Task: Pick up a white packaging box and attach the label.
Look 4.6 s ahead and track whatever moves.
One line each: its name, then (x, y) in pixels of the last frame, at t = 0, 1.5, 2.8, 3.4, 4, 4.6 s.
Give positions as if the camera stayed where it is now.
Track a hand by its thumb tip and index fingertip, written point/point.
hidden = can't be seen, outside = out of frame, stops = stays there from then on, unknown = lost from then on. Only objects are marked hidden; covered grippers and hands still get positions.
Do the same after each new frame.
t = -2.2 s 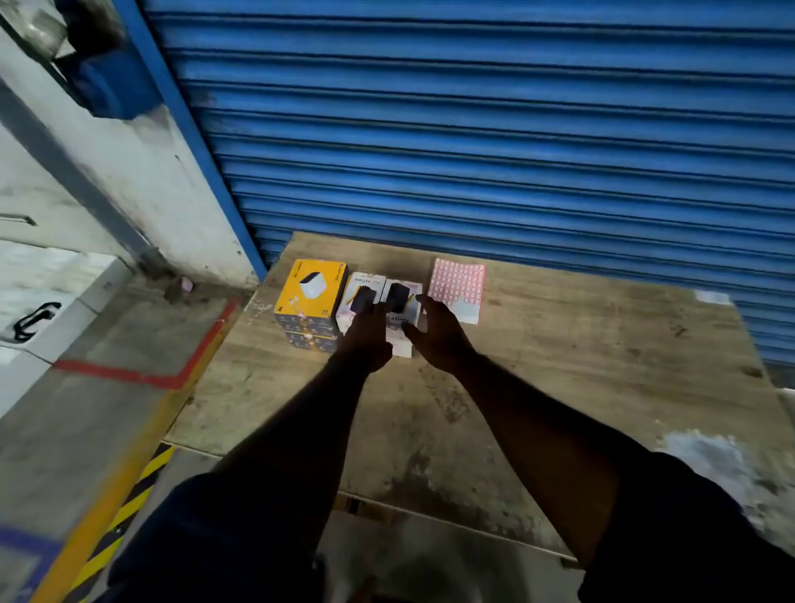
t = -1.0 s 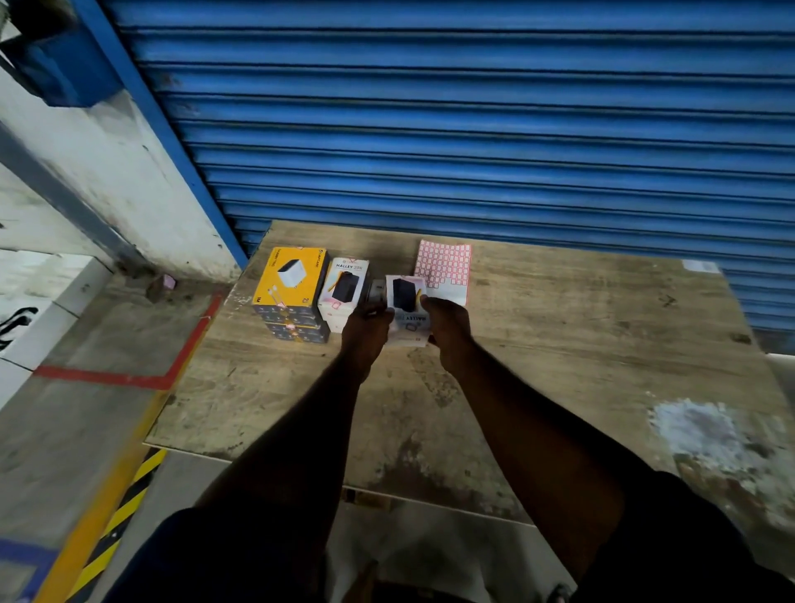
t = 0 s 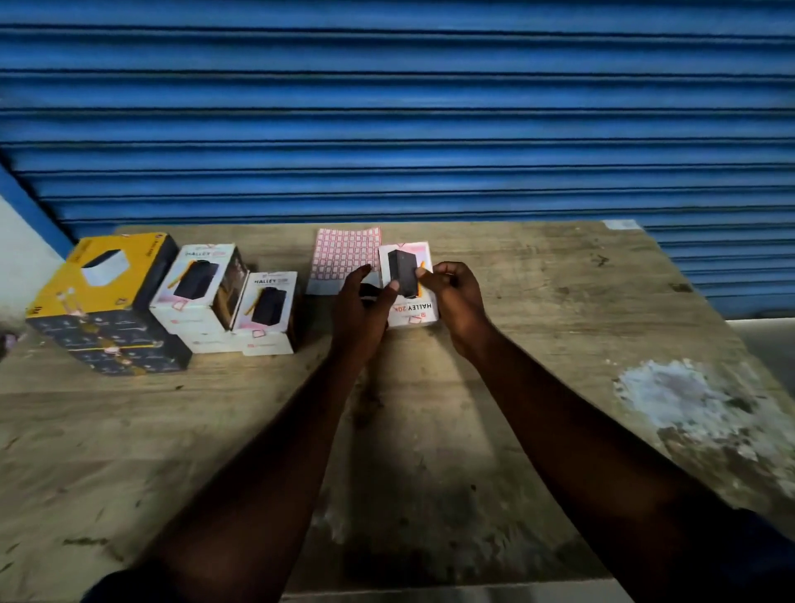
white Halley 20K power bank box: (407, 285) (408, 279) (410, 292) (410, 306) stops
small red-bordered label: hidden (406, 253) (413, 268) (413, 282) stops
small red-bordered label: (415, 320) (409, 316) (403, 329) (406, 341) stops
left hand: (394, 284)/(374, 268) (400, 277)/(368, 234) (402, 285)/(378, 242) (408, 289)/(396, 257) (406, 295)/(393, 265) (404, 294)/(388, 267)
right hand: (417, 274)/(432, 274) (420, 280)/(420, 238) (415, 260)/(411, 259) (410, 273)/(409, 277) (405, 280)/(406, 283) (404, 273)/(403, 284)

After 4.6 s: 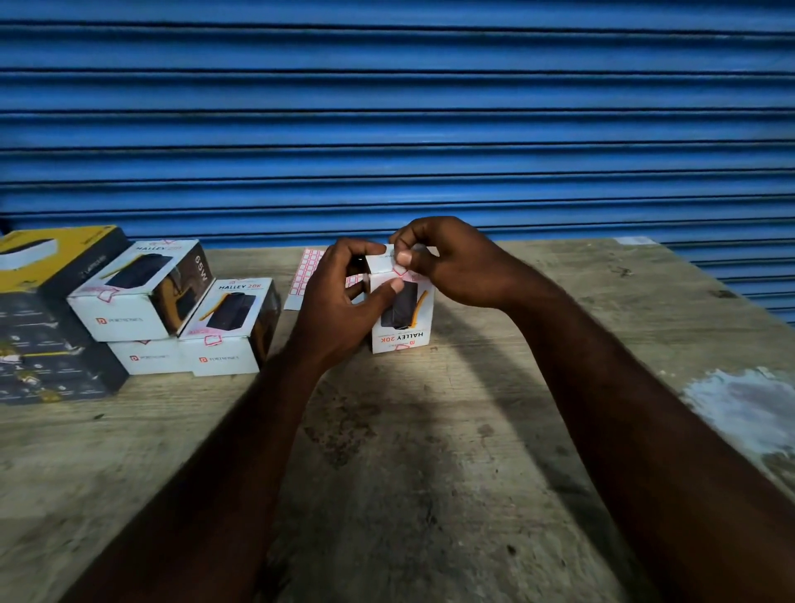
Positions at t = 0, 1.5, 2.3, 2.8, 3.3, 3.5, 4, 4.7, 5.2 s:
white Halley 20K power bank box: (401, 302) (401, 290) (395, 288) (396, 288) (397, 290) (398, 289) (399, 289) (395, 289) (389, 286)
small red-bordered label: (401, 269) hidden (396, 247) (396, 250) (393, 253) (394, 251) (396, 255) (395, 255) (387, 254)
small red-bordered label: (402, 347) (408, 334) (402, 333) (404, 335) (404, 335) (405, 335) (404, 335) (399, 339) (387, 338)
left hand: (398, 280)/(377, 252) (391, 272)/(371, 243) (381, 270)/(365, 243) (382, 267)/(365, 239) (381, 265)/(366, 239) (382, 266)/(365, 239) (383, 265)/(369, 236) (379, 260)/(373, 232) (383, 251)/(354, 216)
right hand: (397, 254)/(396, 264) (406, 235)/(403, 225) (405, 235)/(392, 239) (402, 237)/(392, 242) (397, 253)/(393, 249) (397, 258)/(393, 251) (396, 258)/(396, 250) (400, 263)/(407, 232) (401, 266)/(405, 233)

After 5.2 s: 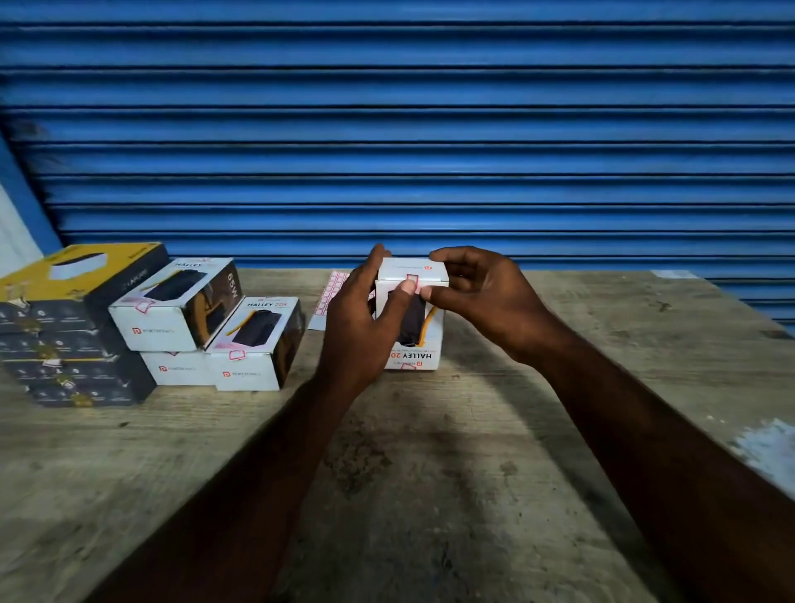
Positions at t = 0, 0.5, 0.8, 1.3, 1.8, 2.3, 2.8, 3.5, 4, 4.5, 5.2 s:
white Halley 20K power bank box: (412, 313) (416, 314) (413, 317) (414, 317) (413, 317) (418, 320) (421, 320) (420, 320) (423, 313) (435, 317) (436, 317)
small red-bordered label: (412, 282) (419, 284) (413, 287) (415, 283) (415, 286) (421, 289) (424, 288) (421, 287) (426, 285) (432, 289) (441, 294)
left hand: (408, 279)/(382, 244) (407, 281)/(384, 245) (408, 283)/(379, 245) (392, 285)/(378, 245) (393, 285)/(383, 244) (397, 290)/(390, 249) (399, 290)/(390, 249) (417, 287)/(382, 247) (408, 288)/(391, 241) (417, 299)/(407, 245) (422, 293)/(407, 243)
right hand: (426, 295)/(431, 262) (428, 288)/(436, 261) (423, 291)/(432, 264) (425, 291)/(432, 264) (421, 289)/(433, 265) (431, 296)/(435, 269) (431, 298)/(435, 266) (432, 309)/(432, 267) (425, 285)/(436, 259) (442, 303)/(424, 275) (436, 279)/(426, 270)

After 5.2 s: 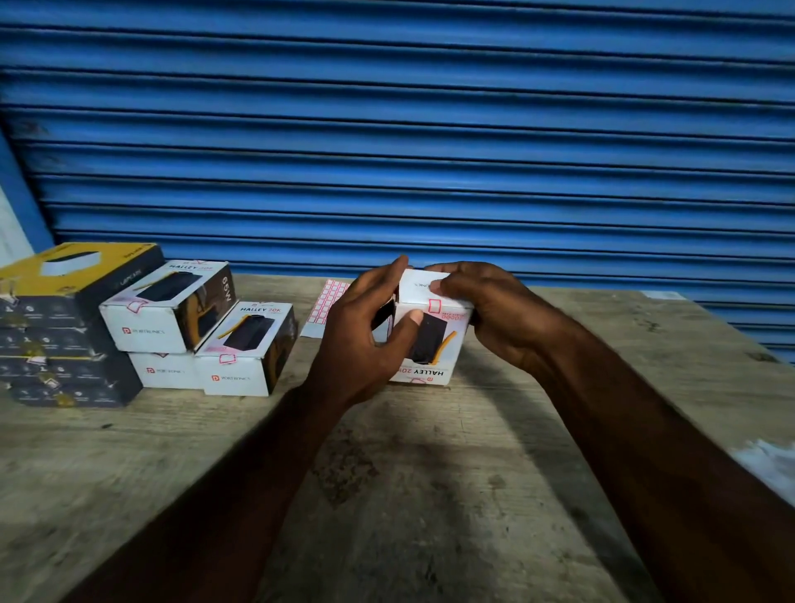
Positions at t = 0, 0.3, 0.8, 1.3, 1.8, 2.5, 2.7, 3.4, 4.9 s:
white Halley 20K power bank box: (430, 327) (425, 328) (423, 308) (421, 282) (417, 281) (415, 281) (411, 279) (405, 297) (411, 274)
small red-bordered label: (435, 305) (429, 306) (431, 294) hidden hidden hidden (410, 298) (402, 275) hidden
left hand: (416, 302)/(403, 253) (407, 303)/(398, 254) (407, 295)/(390, 241) (419, 290)/(391, 250) (390, 278)/(386, 253) (413, 295)/(403, 259) (400, 290)/(398, 256) (401, 283)/(398, 260) (375, 273)/(362, 257)
right hand: (430, 290)/(421, 281) (419, 292)/(414, 282) (426, 280)/(419, 278) (436, 259)/(428, 264) (406, 289)/(426, 262) (431, 271)/(417, 260) (416, 290)/(412, 263) (413, 312)/(416, 249) (435, 269)/(442, 273)

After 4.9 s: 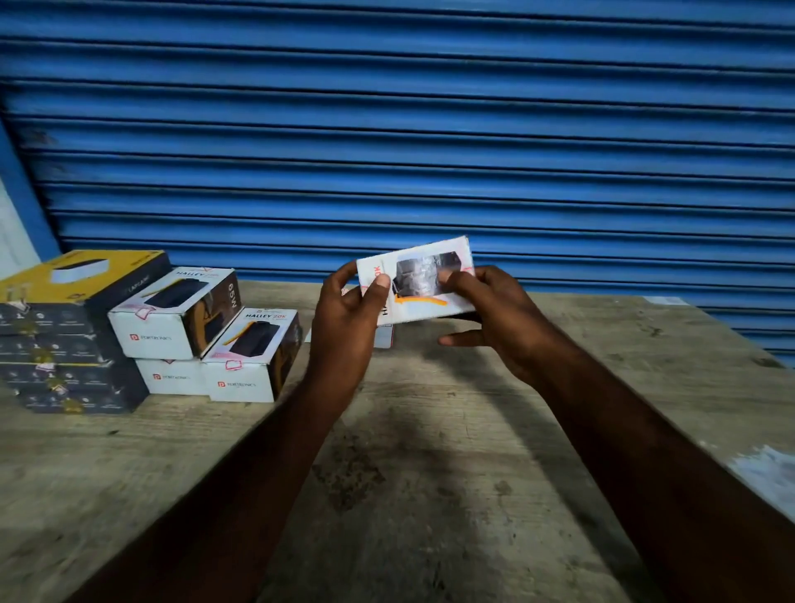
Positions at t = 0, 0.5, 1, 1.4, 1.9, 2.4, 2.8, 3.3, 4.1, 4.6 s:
white Halley 20K power bank box: (416, 281) (412, 313) (411, 318) (413, 318) (417, 315) (415, 330) (415, 329) (414, 332) stops
small red-bordered label: hidden hidden (419, 369) (414, 370) (409, 368) (406, 383) (411, 380) (411, 383) (411, 388) (417, 387)
small red-bordered label: hidden (369, 295) (401, 272) (411, 279) (418, 284) (420, 302) (417, 294) (417, 296) (416, 295) (412, 289)
left hand: (380, 280)/(367, 264) (401, 296)/(381, 265) (408, 302)/(387, 261) (404, 302)/(397, 262) (405, 301)/(404, 265) (407, 313)/(401, 283) (399, 308)/(397, 278) (399, 308)/(398, 281) stops
right hand: (440, 276)/(446, 280) (417, 331)/(435, 307) (408, 339)/(426, 321) (399, 344)/(416, 317) (415, 323)/(436, 261) (417, 333)/(424, 278) (417, 320)/(424, 274) (415, 304)/(421, 277) (428, 278)/(424, 277) (425, 290)/(422, 284)

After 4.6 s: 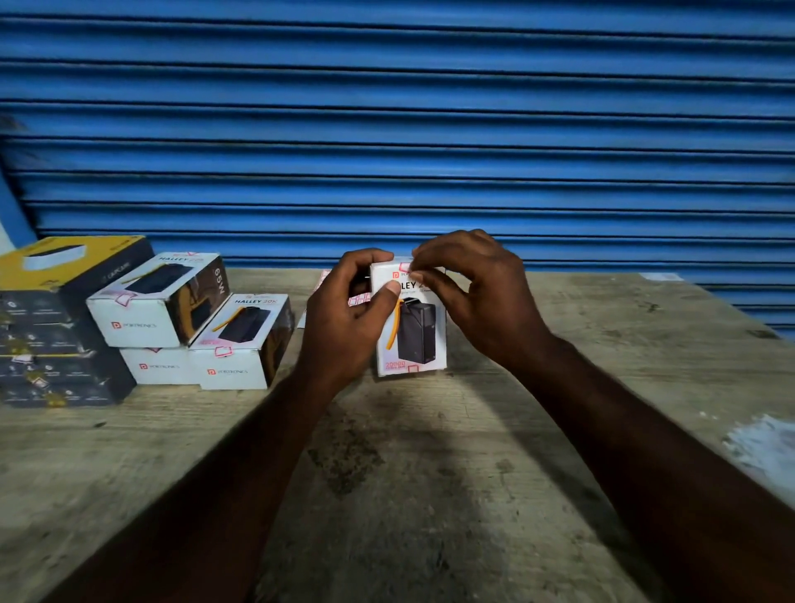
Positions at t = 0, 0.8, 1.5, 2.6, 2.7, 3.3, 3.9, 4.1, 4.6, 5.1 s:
small red-bordered label: (414, 368) (414, 373) (419, 379) (409, 362) (412, 356) (416, 356) (415, 352) (414, 352) (415, 354) (416, 364)
small red-bordered label: (406, 267) (412, 272) hidden (414, 270) (413, 265) (419, 270) (418, 264) (417, 263) (417, 258) (429, 261)
left hand: (392, 281)/(388, 258) (396, 286)/(394, 262) (406, 290)/(402, 264) (397, 285)/(387, 254) (398, 283)/(386, 251) (404, 288)/(394, 255) (401, 287)/(390, 253) (399, 286)/(389, 253) (394, 283)/(383, 253) (400, 287)/(393, 257)
right hand: (419, 268)/(417, 261) (423, 265)/(425, 245) (432, 269)/(430, 264) (435, 256)/(435, 264) (433, 251)/(434, 272) (426, 262)/(426, 270) (424, 258)/(423, 264) (422, 254)/(423, 260) (426, 244)/(423, 254) (420, 265)/(432, 263)

